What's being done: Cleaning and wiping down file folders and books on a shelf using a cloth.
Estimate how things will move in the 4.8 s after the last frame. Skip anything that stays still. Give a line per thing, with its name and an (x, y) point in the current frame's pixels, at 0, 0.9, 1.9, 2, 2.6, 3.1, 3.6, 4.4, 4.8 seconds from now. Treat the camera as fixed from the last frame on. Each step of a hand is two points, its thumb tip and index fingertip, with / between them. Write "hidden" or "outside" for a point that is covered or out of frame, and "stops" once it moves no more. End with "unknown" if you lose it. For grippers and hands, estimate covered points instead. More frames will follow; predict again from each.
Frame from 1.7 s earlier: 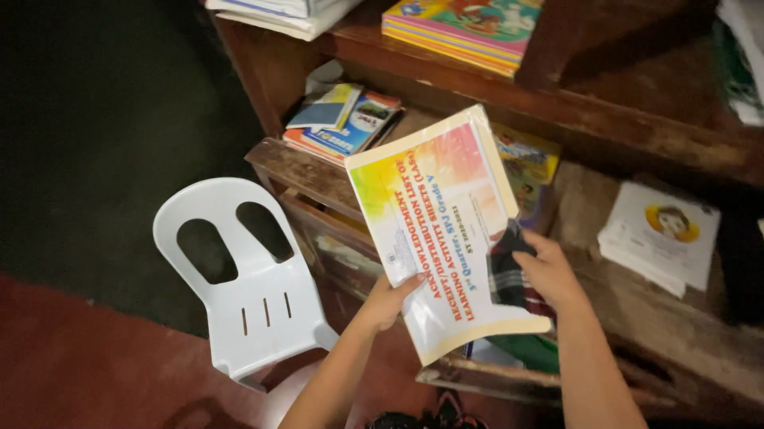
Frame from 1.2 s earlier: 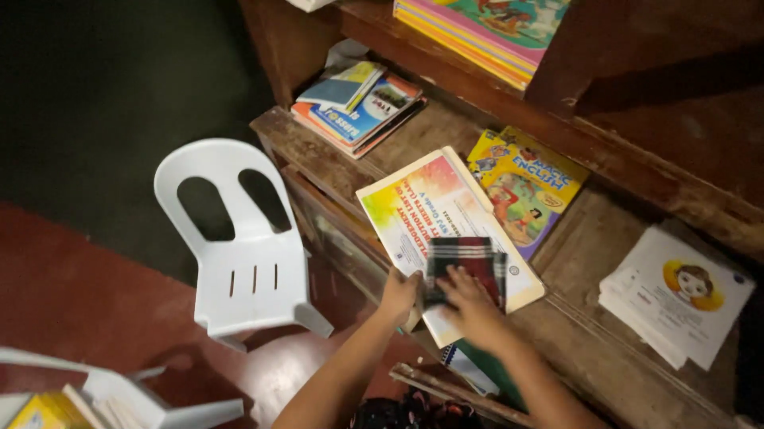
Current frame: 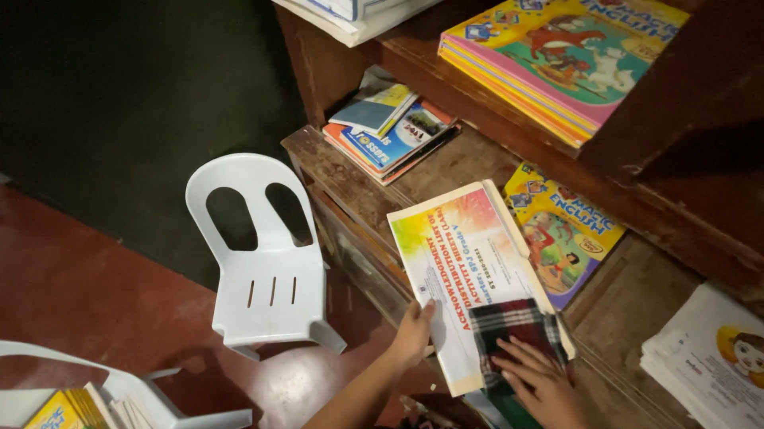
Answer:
cream folder with Learning Activity Sheets cover: (475, 284) (486, 295) (484, 289) (484, 285) (481, 285) (480, 282) (432, 271) (457, 291) (460, 293)
red and black plaid cloth: (519, 346) (492, 230) (448, 284) (444, 254) (496, 242) (467, 328) (494, 294) (500, 315) (477, 231)
left hand: (430, 304)/(432, 301) (439, 319)/(434, 303) (412, 295)/(434, 295) (422, 300)/(434, 307) (432, 308)/(431, 299) (410, 288)/(440, 302) (401, 275)/(395, 274) (411, 300)/(412, 296) (413, 299)/(411, 297)
right hand: (505, 377)/(494, 361) (461, 230)/(476, 208) (420, 307)/(414, 276) (413, 272)/(413, 246) (461, 244)/(477, 218) (441, 354)/(442, 302) (499, 324)/(483, 271) (456, 336)/(465, 300) (440, 250)/(448, 223)

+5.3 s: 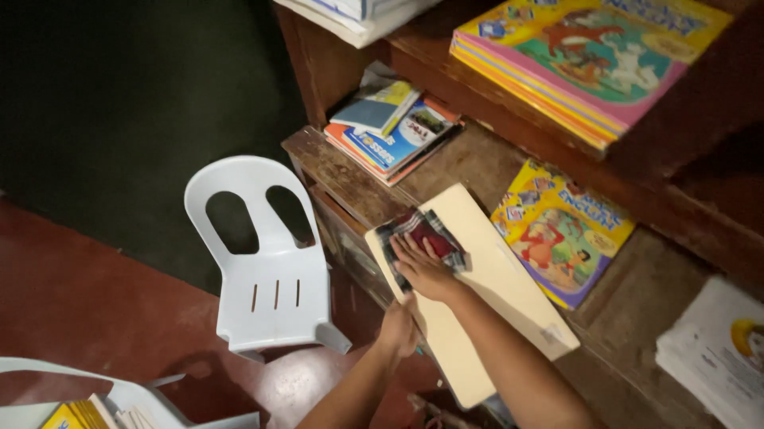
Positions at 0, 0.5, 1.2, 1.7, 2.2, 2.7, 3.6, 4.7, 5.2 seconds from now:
cream folder with Learning Activity Sheets cover: (469, 293) (475, 286) (469, 290) (469, 288) (471, 286) (470, 288) (461, 284) (406, 254) (324, 221)
red and black plaid cloth: (420, 247) (506, 348) (478, 257) (553, 354) (477, 222) (429, 250) (544, 318) hidden (377, 338)
left hand: (411, 294)/(425, 289) (383, 284)/(422, 283) (408, 290)/(408, 285) (414, 289)/(415, 285) (410, 283)/(411, 283) (383, 272)/(417, 279) (423, 289)/(412, 284) (344, 294)/(348, 291) (202, 269)/(212, 249)
right hand: (397, 263)/(394, 239) (488, 379)/(467, 357) (439, 267)/(447, 241) (511, 342)/(537, 316) (441, 236)/(449, 211) (402, 280)/(397, 248) (503, 330)/(502, 300) (471, 306)/(464, 289) (361, 302)/(368, 287)

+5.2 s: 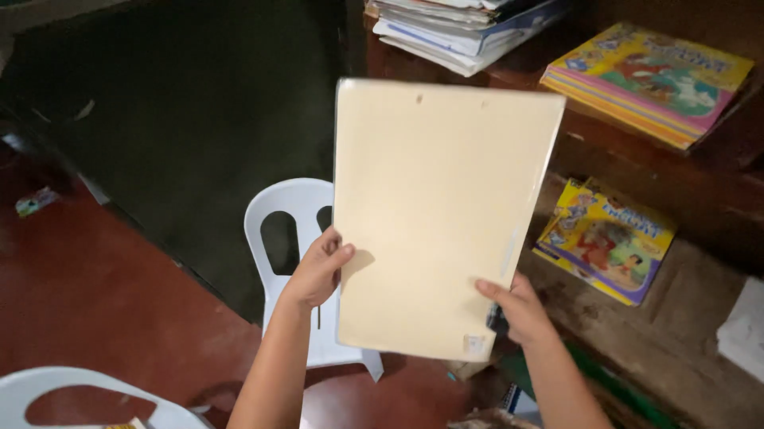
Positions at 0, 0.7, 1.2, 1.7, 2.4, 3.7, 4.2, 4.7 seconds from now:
cream folder with Learning Activity Sheets cover: (437, 218) (455, 62) outside outside outside outside outside hidden
red and black plaid cloth: (497, 319) (531, 141) (522, 32) (441, 5) outside (504, 259) (622, 359) outside
left hand: (355, 247)/(354, 233) (337, 109)/(334, 73) outside outside outside (497, 201)/(524, 176) (628, 310)/(671, 298) outside
right hand: (481, 287)/(483, 275) (515, 89)/(525, 75) outside outside outside (541, 229)/(529, 239) (677, 356)/(663, 345) outside

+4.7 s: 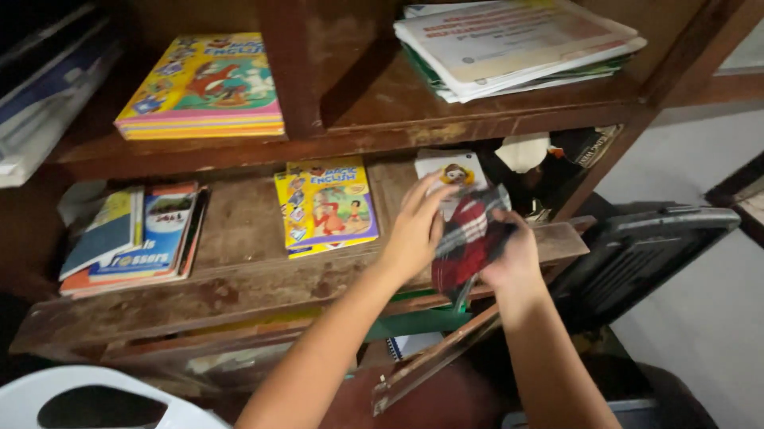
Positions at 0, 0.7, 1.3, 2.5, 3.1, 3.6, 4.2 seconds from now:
red and black plaid cloth: (470, 242) (473, 132) (541, 163) (581, 228) (546, 248) (494, 256) (440, 266)
cream folder with Self-Learning Modules cover: (519, 43) (519, 43) (531, 62) (528, 101) (457, 145) (377, 270) (352, 288)
left hand: (438, 211)/(459, 187) (439, 127)/(442, 88) (434, 102)/(438, 77) (537, 100)/(499, 105) (468, 218)/(443, 198) (404, 314)/(384, 304) (350, 293)/(352, 308)
right hand: (496, 206)/(487, 207) (506, 62)/(489, 86) (556, 97)/(543, 115) (571, 193)/(565, 175) (521, 220)/(515, 199) (474, 285)/(474, 277) (423, 246)/(422, 228)

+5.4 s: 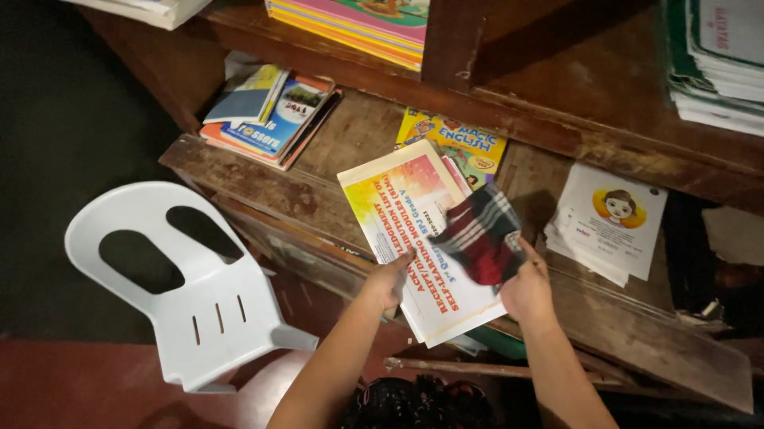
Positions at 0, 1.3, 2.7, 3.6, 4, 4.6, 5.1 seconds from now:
red and black plaid cloth: (481, 236) (390, 218) (459, 272) (478, 285) (410, 221) (492, 260) (475, 288)
cream folder with Self-Learning Modules cover: (427, 238) (427, 241) (425, 248) (426, 245) (428, 243) (421, 247) (403, 266)
left hand: (419, 248)/(410, 259) (351, 236)/(387, 245) (353, 247)/(393, 255) (357, 249)/(380, 250) (354, 235)/(383, 246) (388, 240)/(395, 258) (363, 279)/(384, 291)
right hand: (517, 263)/(511, 234) (366, 242)/(362, 215) (438, 294)/(428, 263) (446, 303)/(453, 267) (383, 245)/(376, 217) (462, 262)/(476, 232) (443, 285)/(445, 277)

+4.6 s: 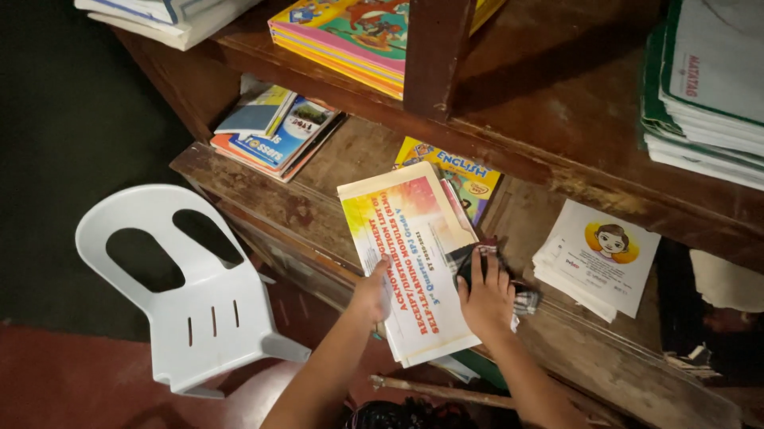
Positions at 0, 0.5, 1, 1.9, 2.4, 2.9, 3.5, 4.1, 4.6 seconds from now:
red and black plaid cloth: (489, 280) (469, 307) (481, 274) (440, 252) (454, 266) (456, 271) (455, 239) (464, 250) (379, 188)
cream folder with Self-Learning Modules cover: (420, 262) (400, 279) (376, 223) (398, 243) (391, 245) (392, 246) (387, 252) (386, 249) (391, 235)
left hand: (388, 253)/(394, 271) (360, 289)/(380, 303) (320, 260)/(355, 224) (366, 255)/(375, 256) (363, 253)/(375, 254) (374, 260)/(377, 267) (373, 264)/(373, 270) (378, 265)/(370, 257) (368, 262)/(368, 254)
right hand: (460, 279)/(476, 251) (438, 301)/(440, 294) (426, 274)/(411, 238) (425, 262)/(445, 229) (438, 276)/(465, 249) (431, 275)/(451, 245) (427, 243)/(447, 217) (436, 254)/(458, 228) (358, 190)/(373, 168)

